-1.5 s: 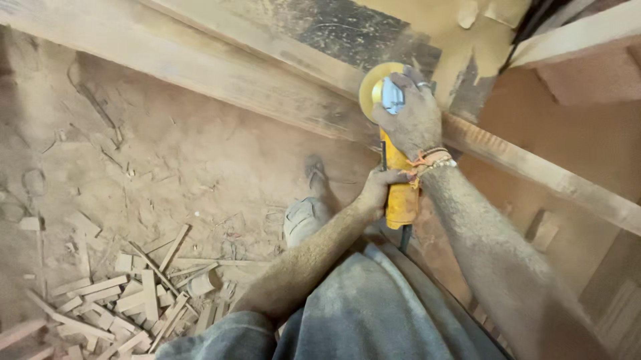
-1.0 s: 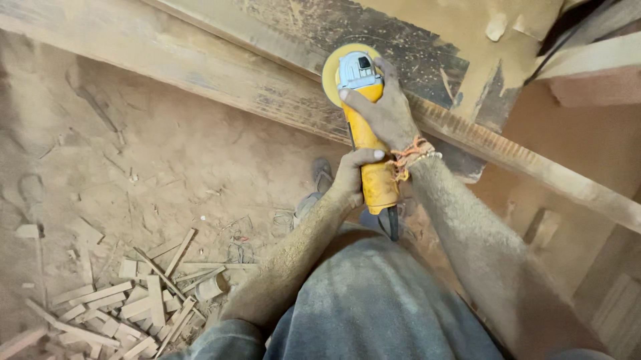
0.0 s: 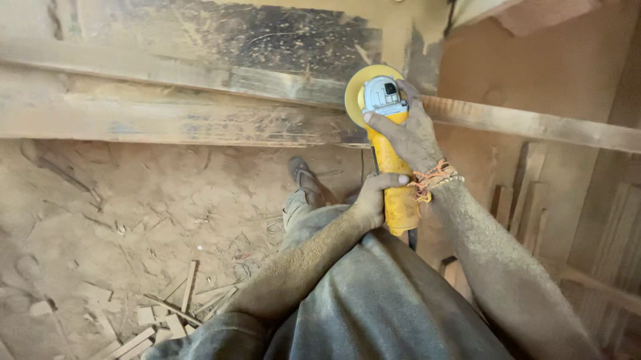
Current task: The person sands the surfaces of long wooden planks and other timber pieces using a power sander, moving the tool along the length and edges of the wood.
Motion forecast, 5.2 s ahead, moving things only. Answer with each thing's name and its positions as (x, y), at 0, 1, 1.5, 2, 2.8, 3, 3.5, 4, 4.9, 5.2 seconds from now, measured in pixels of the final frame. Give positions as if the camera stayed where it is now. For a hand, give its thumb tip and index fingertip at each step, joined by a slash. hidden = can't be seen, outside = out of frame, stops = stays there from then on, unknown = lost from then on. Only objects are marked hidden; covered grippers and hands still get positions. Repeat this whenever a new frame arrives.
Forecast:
yellow angle grinder sander: (390, 150) (466, 164) (522, 163) (432, 144) (257, 124) (272, 129) (346, 120) (286, 115) (213, 117) (247, 127)
left hand: (402, 180)/(413, 176) (473, 198)/(476, 192) (532, 199)/(537, 194) (444, 181)/(448, 178) (278, 154)/(291, 147) (292, 157)/(305, 151) (361, 150)/(370, 149) (305, 147)/(315, 141) (243, 150)/(256, 145) (274, 161)/(285, 156)
right hand: (367, 117)/(401, 83) (463, 129)/(494, 102) (535, 126)/(566, 110) (427, 106)/(447, 76) (221, 90)/(233, 53) (237, 92)/(249, 58) (325, 79)/(340, 49) (256, 72)/(268, 39) (168, 79)/(178, 41) (209, 87)/(222, 51)

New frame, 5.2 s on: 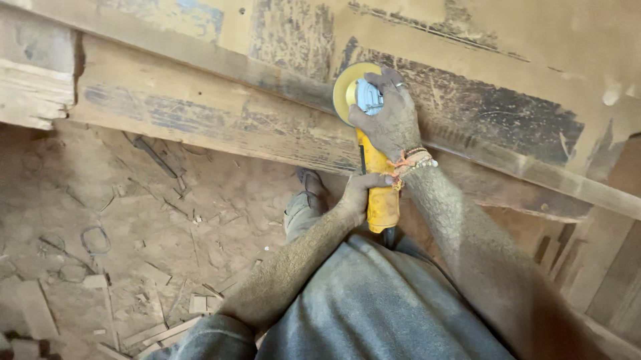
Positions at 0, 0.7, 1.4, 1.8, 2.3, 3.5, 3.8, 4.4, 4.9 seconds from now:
yellow angle grinder sander: (374, 147) (450, 192) (505, 230) (442, 217) (343, 187) (441, 201) (320, 177) (188, 188) (215, 190)
long narrow wooden plank: (461, 144) (461, 144) (461, 144) (461, 144) (461, 144) (398, 155) (409, 151) (366, 141) (351, 167)
left hand: (389, 181)/(396, 178) (456, 229)/(458, 224) (509, 266)/(506, 262) (450, 256)/(452, 249) (359, 219)/(365, 203) (452, 253)/(452, 237) (352, 225)/(353, 199) (235, 230)/(240, 196) (242, 242)/(254, 206)
right hand: (355, 109)/(371, 78) (444, 157)/(465, 130) (507, 194)/(532, 172) (432, 187)/(454, 162) (320, 154)/(334, 120) (506, 187)/(531, 172) (387, 170)/(408, 126) (405, 190)/(422, 164) (430, 232)/(445, 202)

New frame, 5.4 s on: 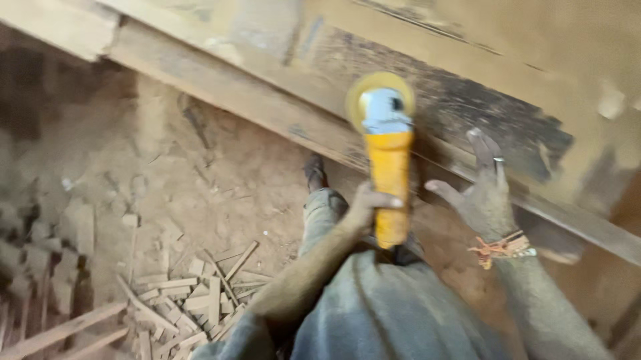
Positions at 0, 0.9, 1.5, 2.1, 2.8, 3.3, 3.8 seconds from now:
yellow angle grinder sander: (388, 155) (347, 145) (408, 176) (478, 198) (578, 218) (583, 209) (516, 185)
left hand: (396, 201)/(402, 185) (355, 177)/(364, 177) (405, 203)/(413, 205) (470, 225)/(476, 228) (574, 245)/(577, 251) (582, 240)/(582, 244) (518, 216)/(523, 219)
right hand: (428, 188)/(473, 136) (329, 113)/(350, 74) (400, 144)/(426, 116) (478, 165)/(512, 140) (589, 178)/(634, 164) (602, 169)/(633, 152) (521, 141)/(542, 123)

